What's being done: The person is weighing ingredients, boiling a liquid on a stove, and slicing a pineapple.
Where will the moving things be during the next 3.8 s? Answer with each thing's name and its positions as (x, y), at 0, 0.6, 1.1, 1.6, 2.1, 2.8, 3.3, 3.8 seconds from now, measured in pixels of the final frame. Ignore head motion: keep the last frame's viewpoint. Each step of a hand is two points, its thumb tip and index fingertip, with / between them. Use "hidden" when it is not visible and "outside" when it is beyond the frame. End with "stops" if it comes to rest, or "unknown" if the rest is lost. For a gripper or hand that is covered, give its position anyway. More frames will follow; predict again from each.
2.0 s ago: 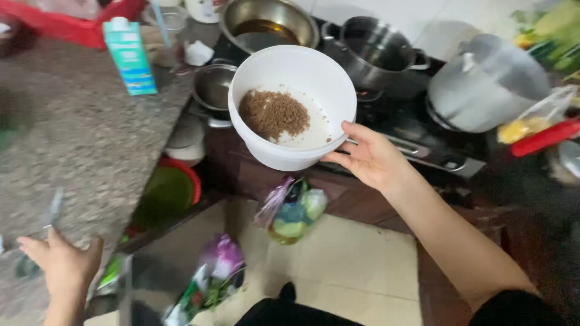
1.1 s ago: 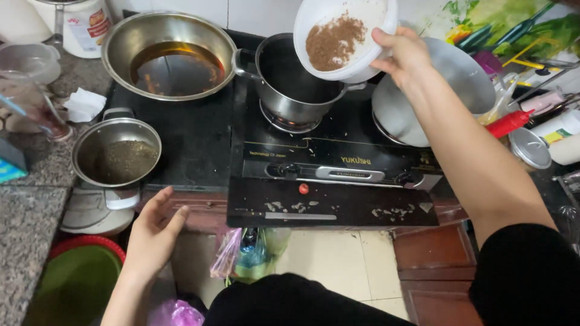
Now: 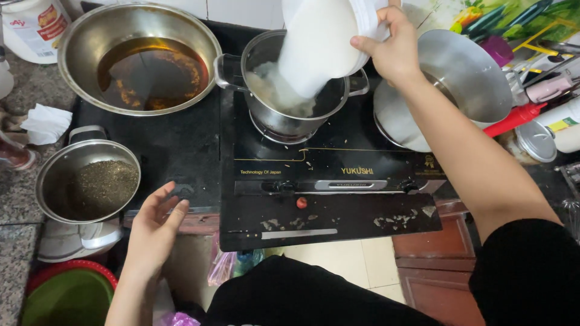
white plastic bowl: (331, 34) (332, 23) (326, 20) (303, 30) (328, 45) (492, 248) outside hidden
left hand: (184, 206)/(172, 185) (193, 202)/(181, 183) (196, 202)/(184, 183) (200, 203)/(189, 183) (230, 202)/(223, 182) (398, 260)/(399, 260) unknown
right hand: (353, 40)/(367, 25) (340, 56)/(360, 40) (341, 59)/(360, 48) (325, 79)/(337, 63) (351, 83)/(362, 73) (547, 324)/(512, 299) outside unknown

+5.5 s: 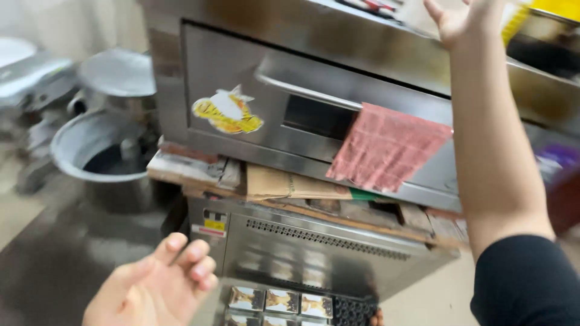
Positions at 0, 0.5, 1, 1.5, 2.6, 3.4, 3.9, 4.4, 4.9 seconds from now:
left hand: (143, 262)/(174, 246) outside outside outside outside outside outside unknown

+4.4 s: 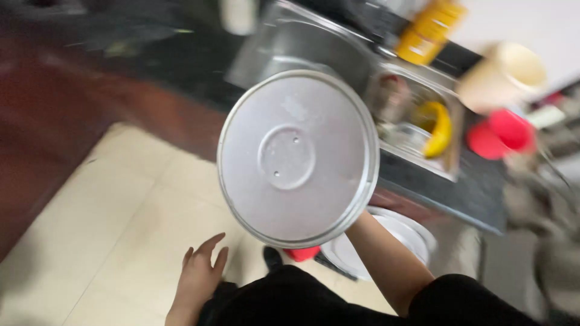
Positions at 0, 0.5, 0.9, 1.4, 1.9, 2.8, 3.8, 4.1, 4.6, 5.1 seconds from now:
round aluminium pot lid: (295, 158) (174, 183) (142, 172) (32, 60) outside (9, 40) (5, 51) stops
metal whisk: hidden (256, 12) (256, 12) (256, 12) (256, 12) (256, 12) (256, 12) (256, 12) (256, 12) outside
left hand: (230, 242)/(227, 227) (209, 262)/(202, 250) (208, 250)/(203, 239) (148, 188)/(148, 179) (89, 184)/(91, 174) (88, 177)/(92, 168) (151, 125)/(158, 116) (226, 130)/(234, 115) (237, 125)/(238, 118) (235, 138)/(236, 129)
right hand: (322, 139)/(314, 130) (249, 143)/(252, 132) (215, 153)/(212, 147) (137, 47)/(136, 38) outside (57, 25)/(56, 18) (197, 94)/(201, 100) (230, 109)/(207, 115) (339, 40)/(340, 37) (353, 13)/(366, 13)

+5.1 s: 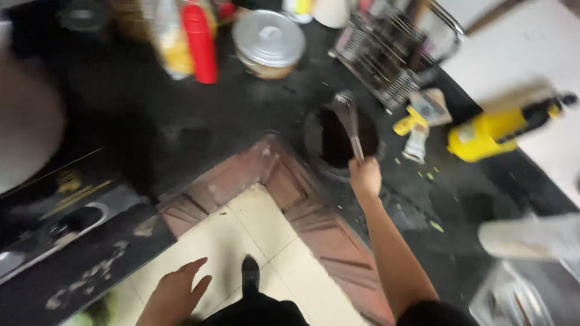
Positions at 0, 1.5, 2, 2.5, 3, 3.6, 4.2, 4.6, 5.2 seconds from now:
left hand: (207, 278)/(205, 257) outside outside outside outside outside outside outside outside

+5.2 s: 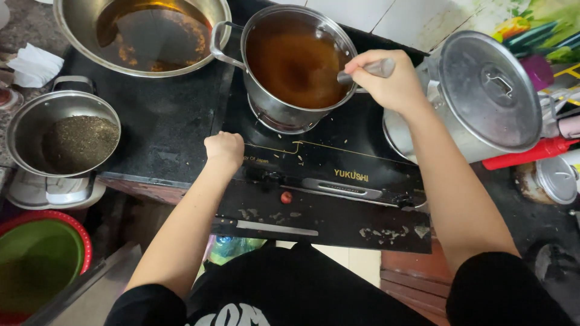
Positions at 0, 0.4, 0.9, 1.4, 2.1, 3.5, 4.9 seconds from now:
metal whisk: (348, 76) (314, 80) (316, 74) (319, 77) (314, 69) (290, 53) (335, 63)
right hand: (354, 71)/(349, 70) (323, 78)/(317, 76) (321, 74)/(315, 73) (319, 69)/(315, 68) (316, 65)/(310, 63) (298, 50)/(292, 48) (335, 40)/(330, 41)

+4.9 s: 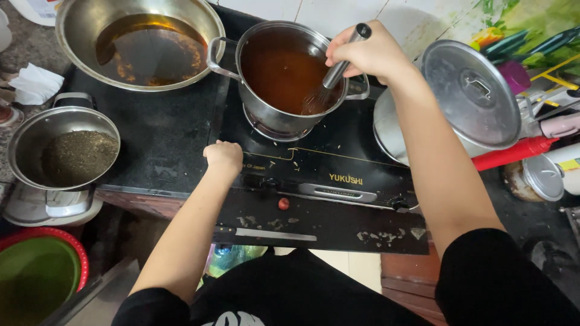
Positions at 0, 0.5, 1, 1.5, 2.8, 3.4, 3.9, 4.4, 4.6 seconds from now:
metal whisk: (334, 74) (310, 71) (293, 70) (320, 65) (299, 70) (339, 77) (312, 83) (315, 67) (334, 74)
right hand: (335, 53)/(330, 54) (323, 49)/(318, 45) (300, 69)/(295, 66) (317, 66)/(315, 64) (305, 71)/(302, 68) (337, 72)/(333, 70) (319, 67)/(314, 66) (320, 62)/(315, 60) (337, 68)/(332, 65)

